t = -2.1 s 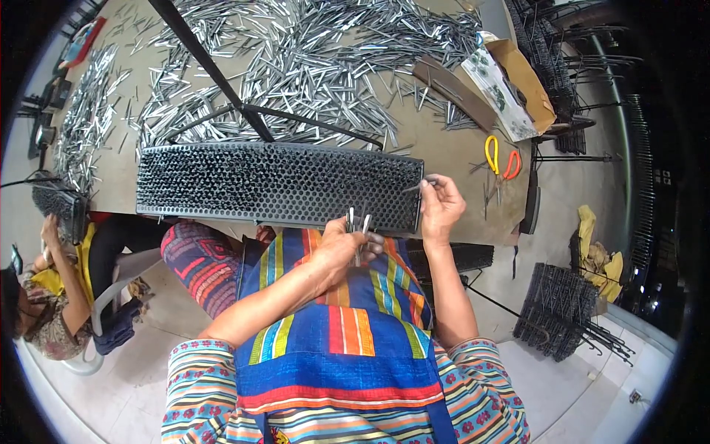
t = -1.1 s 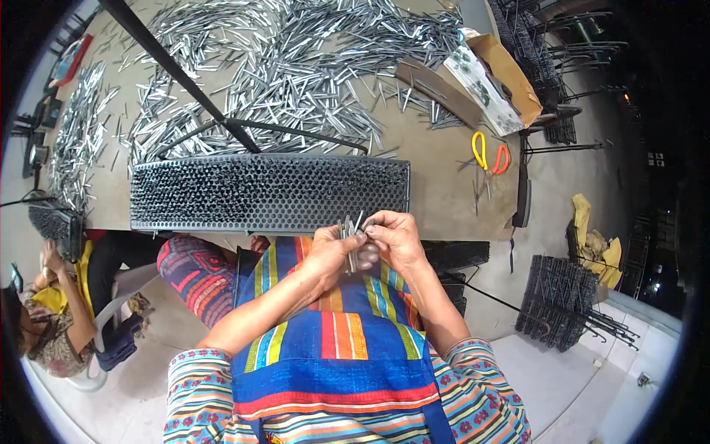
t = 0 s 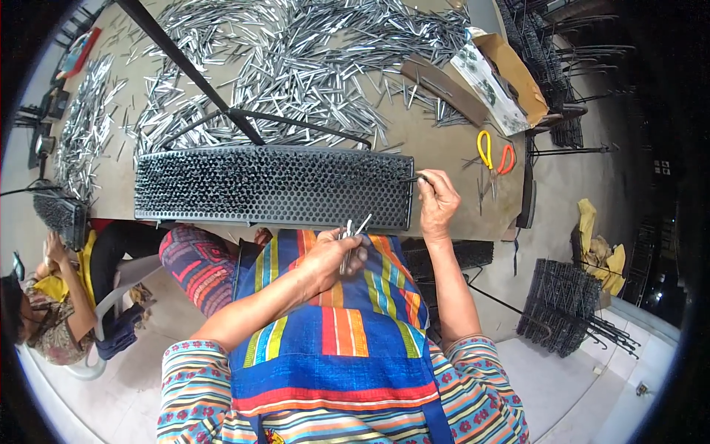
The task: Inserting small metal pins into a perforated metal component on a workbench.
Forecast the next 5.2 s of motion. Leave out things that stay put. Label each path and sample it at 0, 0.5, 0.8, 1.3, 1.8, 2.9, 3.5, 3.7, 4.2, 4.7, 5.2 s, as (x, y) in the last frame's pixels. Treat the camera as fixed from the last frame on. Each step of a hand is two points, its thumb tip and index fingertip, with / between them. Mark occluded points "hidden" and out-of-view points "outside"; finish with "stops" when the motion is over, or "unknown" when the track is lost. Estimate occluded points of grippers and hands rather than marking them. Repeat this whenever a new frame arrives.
bunch of metal pins: (349, 239) (354, 237) (354, 236) (354, 235) (353, 234) (352, 234) (350, 228) (346, 225) (344, 225) (348, 225) (350, 222)
thin metal pin: hidden hidden hidden hidden hidden hidden hidden hidden hidden (362, 214) (367, 185)
left hand: (360, 238)/(365, 243) (365, 234)/(371, 241) (365, 234)/(370, 239) (365, 233)/(370, 239) (365, 231)/(370, 237) (364, 231)/(371, 236) (359, 232)/(361, 228) (353, 233)/(357, 224) (353, 232)/(357, 226) (356, 233)/(361, 225) (354, 228)/(357, 219)
right hand: (421, 180)/(420, 174) (420, 179)/(419, 173) (421, 179)/(422, 172) (420, 182)/(421, 174) (415, 181)/(415, 176) (406, 191)/(406, 184) (389, 182)/(394, 179) (379, 174)/(383, 175) (368, 182)/(368, 176) (368, 204)/(369, 200) (376, 185)/(377, 180)

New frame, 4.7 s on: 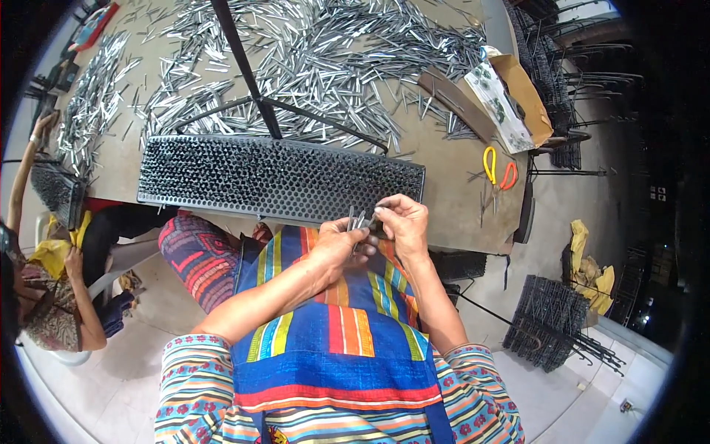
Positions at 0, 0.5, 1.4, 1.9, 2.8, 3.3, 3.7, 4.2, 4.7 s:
thin metal pin: (373, 218) (379, 189) (398, 187) (389, 189) hidden hidden hidden hidden hidden
thin metal pin: hidden hidden hidden hidden (376, 222) (412, 192) (406, 194) (405, 188) (403, 188)
right hand: (379, 208)/(380, 204) (388, 191)/(390, 186) (404, 188)/(406, 188) (396, 191)/(398, 189) (378, 222)/(379, 220) (419, 193)/(417, 190) (414, 198)/(414, 194) (410, 191)/(412, 187) (408, 192)/(410, 188)

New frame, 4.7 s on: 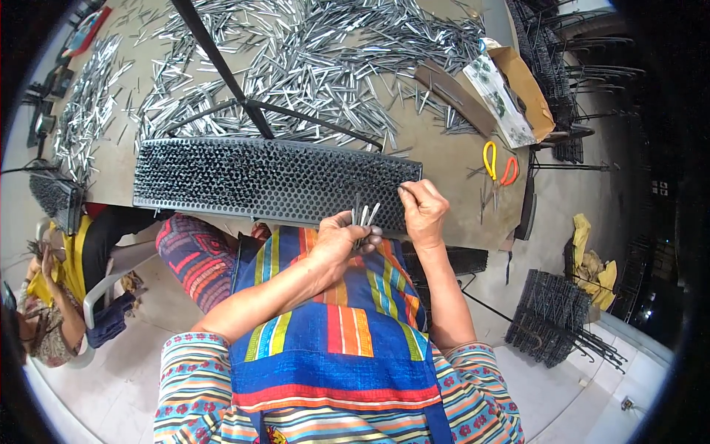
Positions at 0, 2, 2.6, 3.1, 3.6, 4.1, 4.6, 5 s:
bunch of metal pins: (363, 222) (366, 223) (361, 230) (350, 222) (344, 229) (344, 233) (345, 231) (350, 235)
thin metal pin: hidden hidden hidden (375, 208) (360, 184) (351, 183) hidden hidden
left hand: (367, 229)/(371, 218) (368, 233)/(372, 228) (369, 231)/(372, 228) (353, 228)/(359, 231) (345, 230)/(354, 225) (346, 233)/(354, 235) (345, 230)/(352, 233) (353, 225)/(361, 235)
right hand: (405, 190)/(407, 186) (418, 193)/(421, 190) (407, 200)/(410, 196) (386, 203)/(388, 201) (363, 187)/(366, 182) (355, 185)/(356, 181) (354, 204)/(358, 200) (356, 218)/(355, 216)

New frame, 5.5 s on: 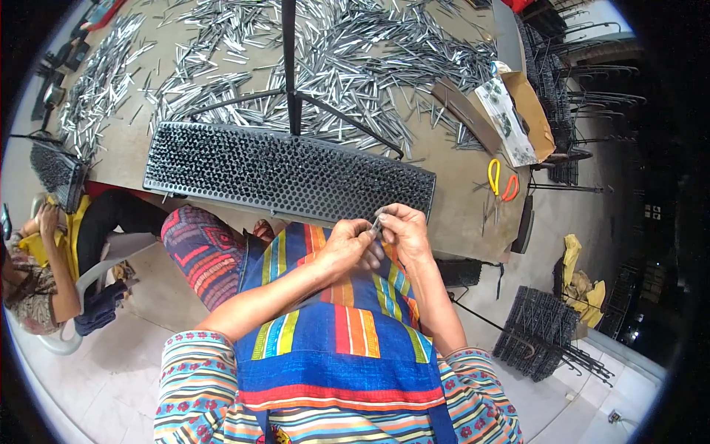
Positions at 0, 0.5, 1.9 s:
bunch of metal pins: (371, 235) (356, 228) (349, 219)
thin metal pin: (377, 223) (400, 187) (391, 194)
left hand: (374, 231)/(379, 240) (360, 221)/(366, 219) (358, 222)/(367, 219)
right hand: (381, 215)/(381, 214) (401, 190)/(401, 186) (394, 198)/(394, 195)

